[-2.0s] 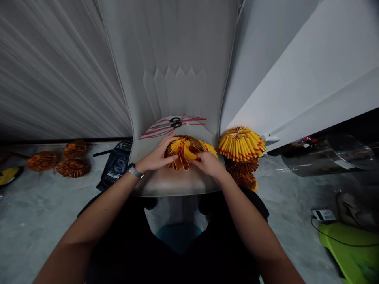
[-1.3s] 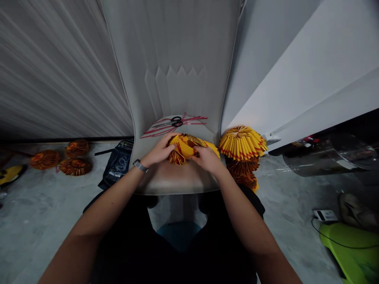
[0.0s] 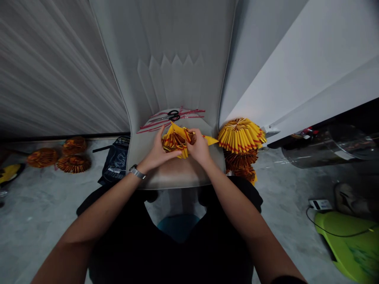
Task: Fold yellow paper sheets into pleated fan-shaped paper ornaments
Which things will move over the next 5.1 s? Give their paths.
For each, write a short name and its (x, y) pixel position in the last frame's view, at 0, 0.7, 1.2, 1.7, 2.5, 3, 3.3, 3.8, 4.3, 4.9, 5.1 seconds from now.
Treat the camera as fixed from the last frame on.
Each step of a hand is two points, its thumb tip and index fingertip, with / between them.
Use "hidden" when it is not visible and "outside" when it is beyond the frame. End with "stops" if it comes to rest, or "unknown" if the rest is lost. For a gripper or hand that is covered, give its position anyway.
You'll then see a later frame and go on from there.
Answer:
yellow pleated paper ornament: (181, 140) (175, 139) (175, 138) (175, 135) (180, 136) (181, 149) (182, 151) stops
left hand: (178, 150)/(165, 125) (168, 136)/(159, 120) unknown
right hand: (185, 141)/(186, 132) (185, 141)/(185, 141) (181, 134)/(184, 138) (182, 132)/(188, 126) (180, 139)/(175, 133) (182, 146)/(174, 140) (179, 149)/(178, 146) (180, 152)/(177, 152) (183, 149)/(179, 143) (187, 146)/(180, 140) (189, 145)/(184, 140)

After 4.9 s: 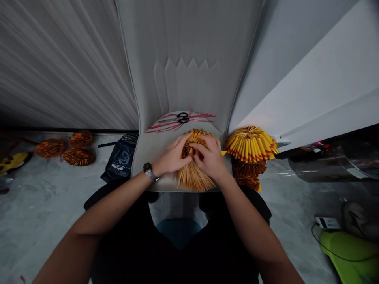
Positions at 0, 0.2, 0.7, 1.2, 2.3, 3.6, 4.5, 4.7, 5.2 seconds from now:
yellow pleated paper ornament: (195, 157) (194, 156) (197, 152) (196, 152) (196, 152) (195, 152) (189, 148) (190, 146) (189, 151)
left hand: (190, 154)/(194, 135) (192, 151)/(191, 141) (196, 148)/(198, 146) (196, 148)/(197, 146) (195, 147)/(197, 148) (194, 147)/(195, 147) (181, 144)/(189, 128) (180, 141)/(185, 126) (178, 149)/(182, 132)
right hand: (197, 151)/(191, 144) (199, 150)/(194, 144) (201, 144)/(199, 142) (202, 145)/(199, 142) (201, 145)/(201, 140) (202, 146)/(201, 141) (191, 164)/(189, 150) (197, 153)/(196, 144) (199, 152)/(193, 148)

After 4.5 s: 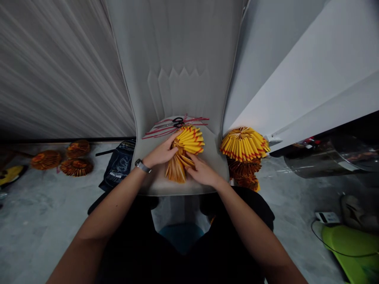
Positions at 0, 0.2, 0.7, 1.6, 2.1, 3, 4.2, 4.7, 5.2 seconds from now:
left hand: (177, 147)/(184, 132) (176, 145)/(180, 131) (174, 152)/(177, 136) (183, 147)/(180, 134) (181, 149)/(178, 134) (177, 151)/(176, 136) unknown
right hand: (187, 166)/(185, 153) (193, 155)/(191, 147) (194, 155)/(189, 150) (192, 148)/(198, 143) (190, 147)/(188, 143) (188, 148)/(186, 143) (193, 139)/(191, 137) (190, 141)/(189, 137) (190, 141)/(189, 137)

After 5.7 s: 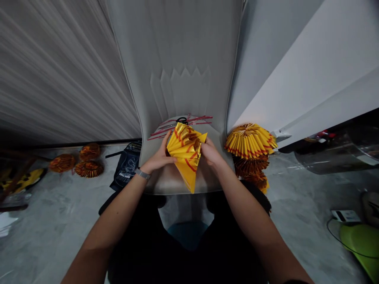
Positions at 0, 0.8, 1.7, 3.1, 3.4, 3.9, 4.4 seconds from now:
left hand: (178, 157)/(173, 131) (180, 149)/(175, 134) (176, 151)/(174, 136) (174, 141)/(177, 139) (179, 147)/(176, 134) (181, 148)/(179, 137) (182, 146)/(177, 137)
right hand: (193, 143)/(190, 137) (185, 144)/(188, 147) (182, 159)/(178, 152) (185, 152)/(183, 152) (187, 147)/(187, 144) (189, 149)/(190, 142) (191, 146)/(198, 141)

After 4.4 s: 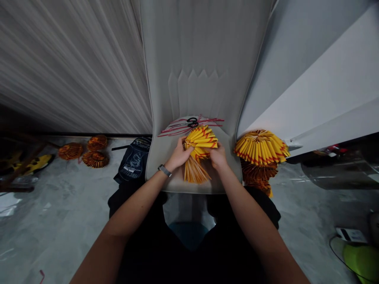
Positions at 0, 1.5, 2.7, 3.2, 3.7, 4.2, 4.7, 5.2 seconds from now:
yellow pleated paper ornament: (200, 150) (192, 149) (191, 147) stops
right hand: (202, 146)/(209, 142) (207, 145)/(207, 145) (204, 139)/(206, 143) (206, 143)/(205, 141) (208, 139)/(209, 138) stops

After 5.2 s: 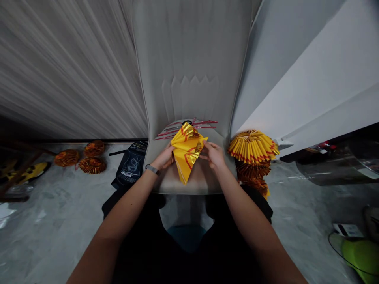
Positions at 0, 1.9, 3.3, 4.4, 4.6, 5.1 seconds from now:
right hand: (202, 140)/(203, 144) (198, 140)/(202, 144) (191, 148)/(191, 146) (198, 142)/(201, 143) (202, 139)/(204, 140) (204, 141)/(204, 145)

